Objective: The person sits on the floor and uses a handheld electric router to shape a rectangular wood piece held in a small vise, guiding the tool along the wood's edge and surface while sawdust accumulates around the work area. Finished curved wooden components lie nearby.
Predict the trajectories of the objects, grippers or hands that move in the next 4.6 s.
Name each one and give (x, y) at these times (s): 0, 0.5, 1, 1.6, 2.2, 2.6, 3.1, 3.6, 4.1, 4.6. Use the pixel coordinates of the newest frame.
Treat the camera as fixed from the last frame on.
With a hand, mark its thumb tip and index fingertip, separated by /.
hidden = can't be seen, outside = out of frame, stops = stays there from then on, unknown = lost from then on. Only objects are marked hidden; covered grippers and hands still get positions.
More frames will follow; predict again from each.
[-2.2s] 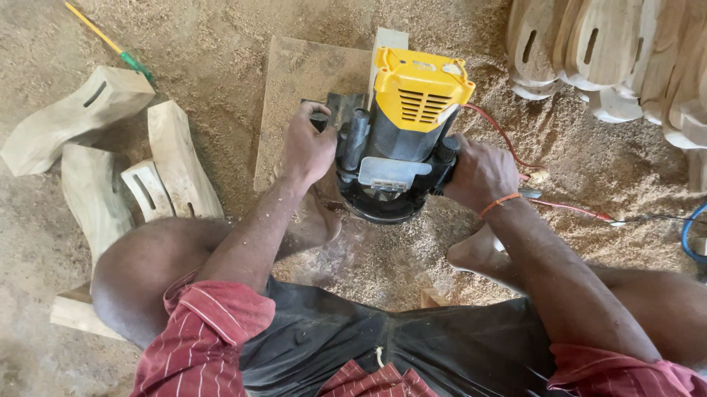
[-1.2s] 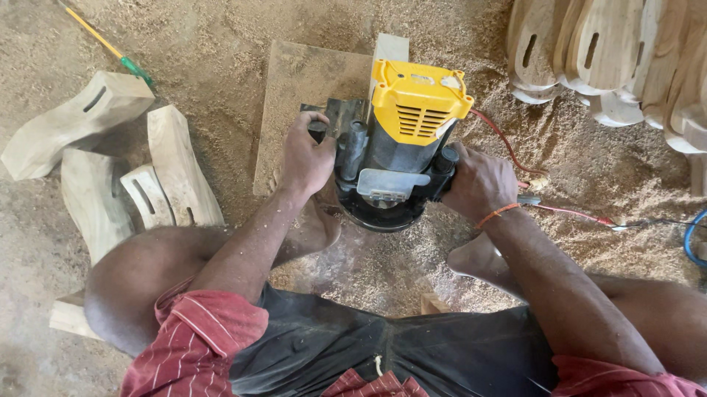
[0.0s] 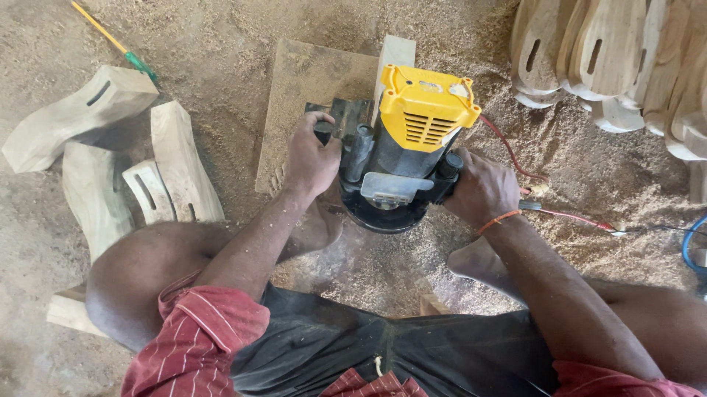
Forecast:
right hand: (433, 186)/(455, 160) (438, 182)/(457, 161) (434, 193)/(452, 158) (438, 183)/(456, 161) (436, 180)/(459, 160) (441, 181)/(458, 157) (442, 182)/(457, 156) (443, 179)/(458, 157) stops

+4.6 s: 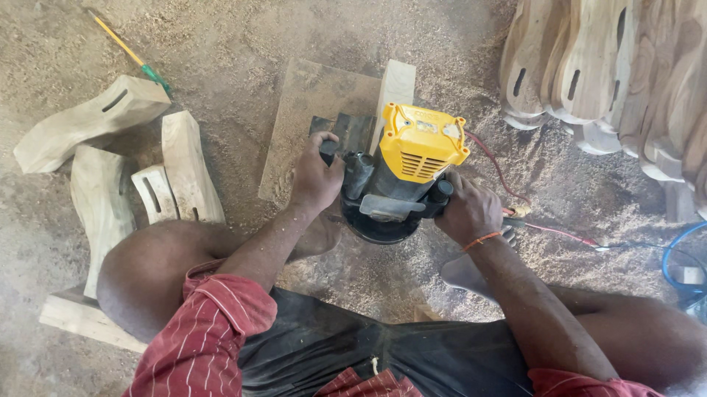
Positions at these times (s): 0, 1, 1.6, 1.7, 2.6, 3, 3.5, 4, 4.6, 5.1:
yellow and black electric router: (402, 174) (400, 176) (398, 175) (398, 175) (400, 174) (400, 172) (399, 172) (399, 175) (389, 176) (389, 160)
left hand: (337, 160)/(336, 141) (336, 161)/(333, 142) (334, 160)/(331, 141) (334, 159)/(331, 141) (336, 159)/(333, 139) (335, 159)/(332, 137) (335, 158)/(330, 137) (332, 158)/(330, 138) (323, 159)/(323, 139) (334, 142)/(330, 135)
right hand: (435, 201)/(445, 177) (433, 200)/(444, 181) (432, 197)/(444, 182) (433, 197)/(443, 181) (432, 200)/(443, 176) (433, 198)/(443, 173) (433, 201)/(443, 175) (430, 200)/(442, 177) (418, 197)/(433, 175) (426, 190)/(435, 168)

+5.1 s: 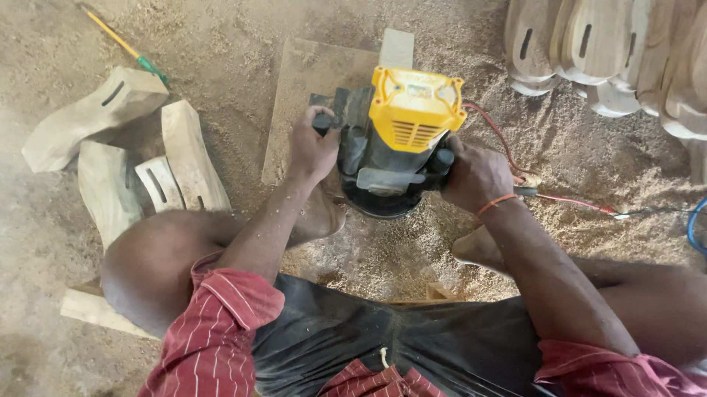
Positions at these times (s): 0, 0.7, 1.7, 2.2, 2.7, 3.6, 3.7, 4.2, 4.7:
yellow and black electric router: (400, 141) (408, 143) (447, 102) (435, 110) (428, 113) (408, 157) (407, 164) (408, 118) (409, 122)
right hand: (443, 174)/(452, 149) (434, 182)/(452, 149) (478, 150)/(488, 143) (471, 148)/(483, 141) (469, 152)/(485, 144) (442, 190)/(442, 175) (446, 192)/(441, 182) (455, 161)/(461, 153) (445, 160)/(458, 150)

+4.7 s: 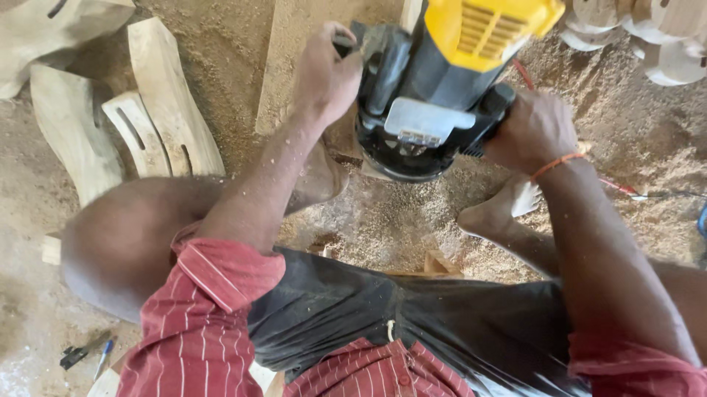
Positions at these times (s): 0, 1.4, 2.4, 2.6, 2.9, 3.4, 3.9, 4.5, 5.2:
yellow and black electric router: (444, 75) (441, 73) (428, 137) (429, 101) (435, 85) (433, 114) (421, 122) (436, 96) (429, 146)
left hand: (357, 60)/(354, 51) (352, 61)/(351, 50) (347, 110)/(347, 87) (351, 82)/(349, 71) (350, 72)/(351, 62) (347, 91)/(348, 79) (348, 94)/(347, 82) (352, 75)/(350, 64) (346, 120)/(347, 99)
right hand: (480, 128)/(498, 117) (485, 133)/(495, 116) (473, 174)/(468, 158) (470, 146)/(481, 126) (460, 147)/(487, 111) (477, 158)/(479, 139) (470, 160)/(474, 144) (474, 146)/(487, 111) (464, 167)/(463, 152)

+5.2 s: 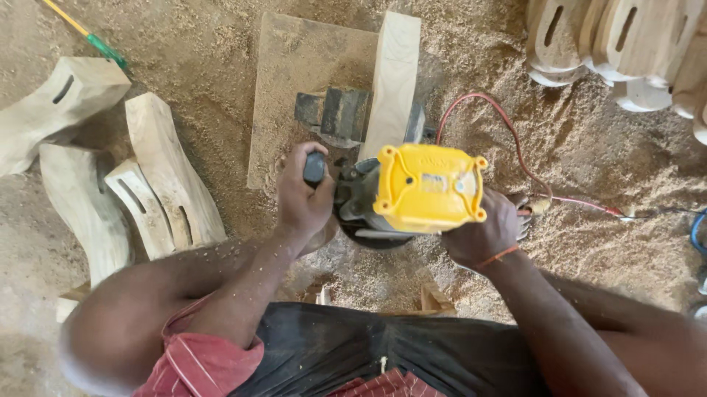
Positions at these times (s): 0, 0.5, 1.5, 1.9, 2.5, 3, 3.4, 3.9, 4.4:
yellow and black electric router: (404, 196) (409, 144) (408, 182) (398, 192) (409, 145) (408, 156) (403, 202) (409, 152) (409, 147)
left hand: (324, 176)/(322, 158) (325, 137)/(325, 127) (322, 165)/(323, 150) (322, 173)/(321, 157) (330, 130)/(328, 122) (325, 144)/(325, 135) (326, 180)/(326, 162) (327, 141)/(326, 130) (329, 136)/(328, 125)
right hand: (441, 214)/(438, 200) (456, 186)/(460, 155) (443, 203)/(448, 196) (447, 210)/(444, 199) (457, 187)/(461, 159) (457, 193)/(459, 161) (440, 208)/(443, 194) (452, 187)/(458, 157) (453, 183)/(464, 160)

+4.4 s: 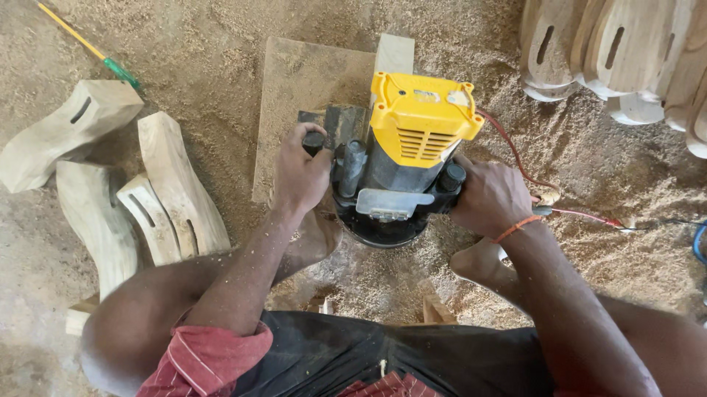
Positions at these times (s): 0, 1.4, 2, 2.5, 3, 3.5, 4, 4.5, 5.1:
yellow and black electric router: (404, 160) (405, 161) (404, 164) (403, 171) (399, 212) (407, 163) (408, 163) (401, 212) (411, 158)
left hand: (326, 151)/(325, 140) (328, 151)/(326, 144) (326, 151)/(326, 142) (322, 158)/(325, 150) (324, 192)/(323, 172) (333, 149)/(329, 138) (329, 150)/(328, 138) (327, 194)/(326, 173) (332, 147)/(332, 136)
right hand: (448, 195)/(458, 172) (449, 200)/(459, 173) (444, 198)/(455, 165) (445, 205)/(458, 186) (435, 222)/(440, 207) (450, 198)/(456, 169) (451, 198)/(463, 174) (439, 219)/(441, 205) (455, 197)/(463, 173)

